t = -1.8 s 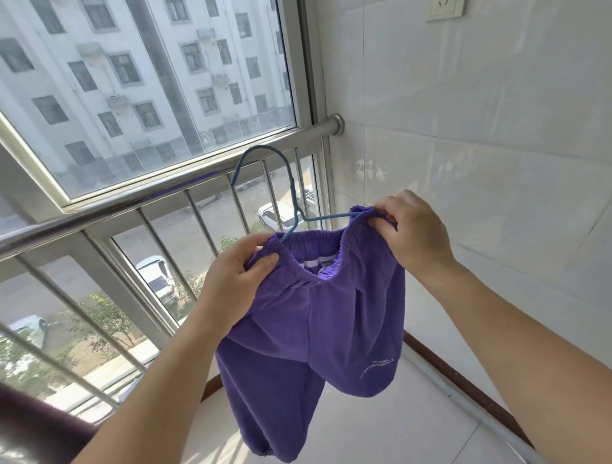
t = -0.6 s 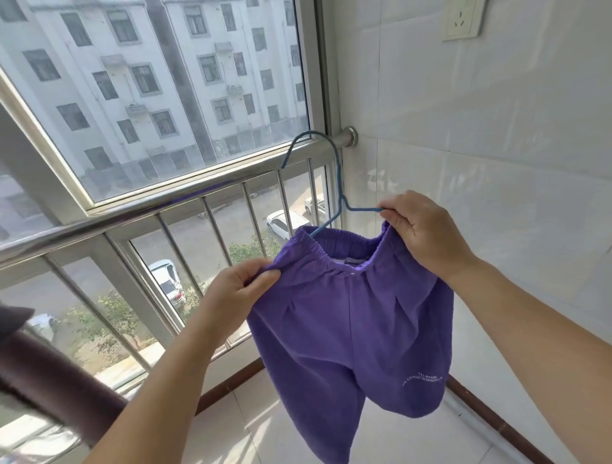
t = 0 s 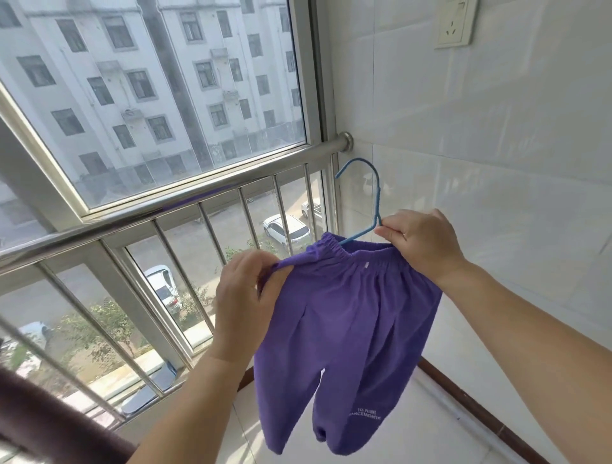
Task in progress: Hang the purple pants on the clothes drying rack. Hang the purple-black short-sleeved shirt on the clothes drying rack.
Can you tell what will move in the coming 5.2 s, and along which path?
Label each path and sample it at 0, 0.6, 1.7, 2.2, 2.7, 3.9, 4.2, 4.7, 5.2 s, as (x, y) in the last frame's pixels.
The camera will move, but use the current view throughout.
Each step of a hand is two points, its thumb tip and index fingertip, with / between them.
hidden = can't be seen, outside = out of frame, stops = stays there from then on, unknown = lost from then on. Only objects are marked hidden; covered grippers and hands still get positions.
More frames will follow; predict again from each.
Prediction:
purple pants on a blue hanger: (344, 325) (359, 290) (265, 265) (102, 142) outside hidden hidden hidden hidden
purple-black short-sleeved shirt on a hanger: (43, 426) (43, 426) (43, 426) (43, 426) (43, 426) (43, 426) outside outside hidden
left hand: (287, 263)/(281, 266) (288, 228)/(298, 211) (180, 140)/(190, 105) (58, 48)/outside outside unknown
right hand: (378, 225)/(388, 238) (348, 188)/(351, 192) (263, 78)/(270, 97) outside outside outside outside outside outside

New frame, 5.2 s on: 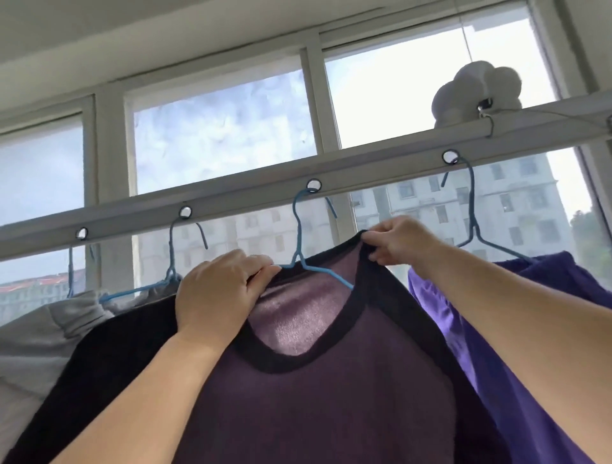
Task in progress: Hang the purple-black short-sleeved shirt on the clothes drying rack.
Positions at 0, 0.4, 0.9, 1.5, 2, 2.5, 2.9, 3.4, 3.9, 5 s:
purple-black short-sleeved shirt on a hanger: (316, 397) (285, 422) (280, 423) (278, 444) outside outside (263, 449) (249, 463) (304, 456) outside
left hand: (280, 265)/(274, 265) (258, 256)/(256, 255) (258, 259)/(258, 257) (263, 259)/(262, 260) (260, 258)/(257, 255) (240, 266)/(226, 277) (229, 268)/(217, 281) (224, 272)/(228, 275) (225, 272)/(222, 277) (329, 347)/(323, 346)
right hand: (359, 236)/(362, 238) (339, 277)/(343, 290) (368, 245)/(370, 246) (349, 283)/(351, 276) (376, 321)/(384, 302) (396, 311)/(388, 309) (393, 253)/(382, 254) (345, 285)/(357, 307) (374, 293)/(372, 290) (355, 275)/(346, 263)

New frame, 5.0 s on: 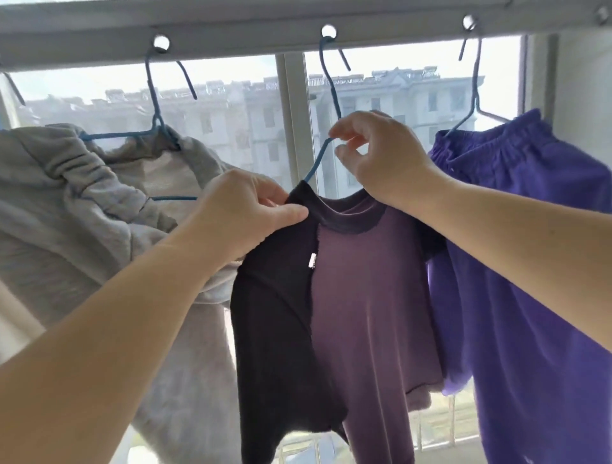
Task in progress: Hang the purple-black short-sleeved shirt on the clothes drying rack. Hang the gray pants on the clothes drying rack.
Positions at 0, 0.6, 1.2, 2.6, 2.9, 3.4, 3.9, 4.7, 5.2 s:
purple-black short-sleeved shirt on a hanger: (344, 316) (296, 387) (221, 323) stops
light gray drawstring pants on a hanger: (120, 239) (121, 336) (80, 285) (157, 252) (175, 241) (193, 251) (137, 262) (126, 273) (135, 271)
left hand: (311, 206)/(303, 208) (143, 169)/(153, 150) (18, 128)/(35, 131) (167, 109)/(181, 132) (187, 119)/(200, 151) (188, 119)/(206, 149) (128, 144)/(107, 160) (128, 155)/(145, 158) (140, 140)/(152, 148)
right hand: (337, 138)/(327, 127) (234, 167)/(243, 173) (144, 187)/(152, 188) (130, 88)/(185, 136) (142, 89)/(201, 127) (159, 95)/(188, 117) (164, 102)/(207, 117) (169, 102)/(216, 147) (213, 88)/(229, 92)

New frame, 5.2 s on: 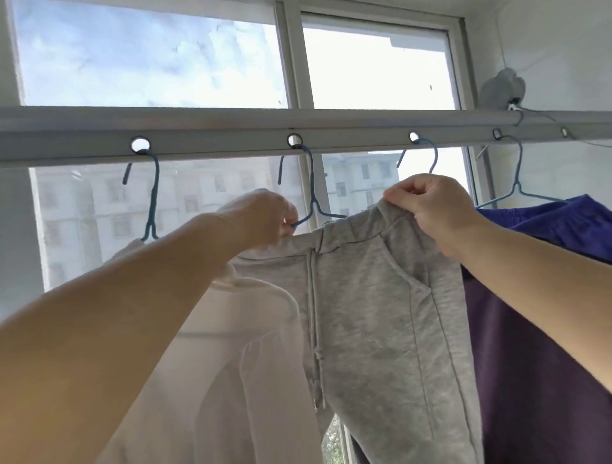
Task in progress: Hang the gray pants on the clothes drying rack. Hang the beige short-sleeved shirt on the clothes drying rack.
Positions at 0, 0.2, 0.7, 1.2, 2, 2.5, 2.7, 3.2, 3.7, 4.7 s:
light gray drawstring pants on a hanger: (387, 330) (393, 342) (360, 369) outside stops
beige Mickey short-sleeved shirt on a hanger: (225, 373) (225, 373) (225, 373) (225, 373) (187, 378) (160, 390) (171, 381) (191, 385) (134, 393) (100, 422)
left hand: (294, 222)/(294, 227) (289, 222)/(291, 227) (255, 198)/(267, 191) (131, 218)/(163, 222) (133, 249)/(151, 222) (158, 229)/(170, 237) (181, 223)/(185, 234) (195, 247)/(205, 282) (151, 188)/(144, 218) (120, 259)/(125, 263)
right hand: (381, 188)/(383, 189) (371, 190)/(369, 190) (298, 222)/(292, 224) (230, 266)/(199, 262) (217, 228)/(217, 230) (171, 224)/(195, 243) (169, 220)/(199, 246) (195, 210)/(223, 233) (193, 211)/(218, 229) (198, 211)/(233, 228)

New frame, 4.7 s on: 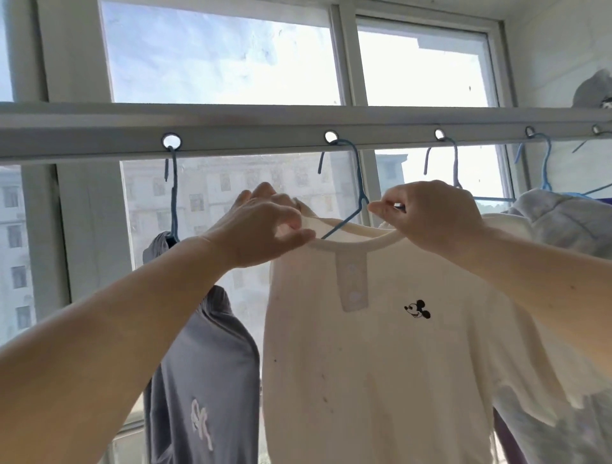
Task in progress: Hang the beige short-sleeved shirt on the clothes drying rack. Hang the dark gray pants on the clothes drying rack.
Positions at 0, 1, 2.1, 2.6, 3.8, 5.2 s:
beige Mickey short-sleeved shirt on a hanger: (382, 349) (409, 365) (374, 376) (379, 402) stops
dark gray pants with a pink logo on a hanger: (201, 368) (201, 368) (201, 368) (201, 368) (245, 365) (285, 343)
left hand: (318, 231)/(297, 238) (320, 231)/(329, 229) (292, 230)/(299, 226) (294, 193)/(301, 178) (195, 239)/(199, 236) (173, 235)/(156, 237)
right hand: (370, 193)/(387, 209) (428, 216)/(436, 241) (392, 235)/(401, 240) (366, 220)/(362, 197) (187, 227)/(196, 232) (250, 216)/(260, 231)

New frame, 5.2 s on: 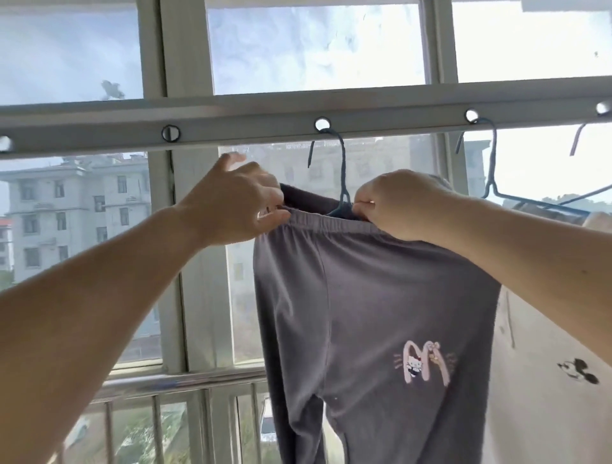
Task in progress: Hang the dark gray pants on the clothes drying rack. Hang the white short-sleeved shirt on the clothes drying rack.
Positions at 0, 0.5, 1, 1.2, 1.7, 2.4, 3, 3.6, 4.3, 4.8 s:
dark gray pants with a pink logo on a hanger: (368, 325) (404, 352) (361, 350) (348, 347) (349, 349) (346, 366) (305, 362) (305, 362) hidden hidden
left hand: (290, 214)/(269, 216) (302, 217)/(308, 197) (304, 219)/(317, 214) (293, 219)/(304, 213) (279, 219)/(289, 207) (283, 247)/(279, 199) (249, 327)/(251, 279) outside outside outside
right hand: (355, 200)/(361, 215) (364, 195)/(360, 214) (390, 212)/(401, 224) (376, 221)/(381, 221) (343, 217)/(352, 220) (361, 235)/(358, 229) (320, 316)/(309, 259) outside outside outside

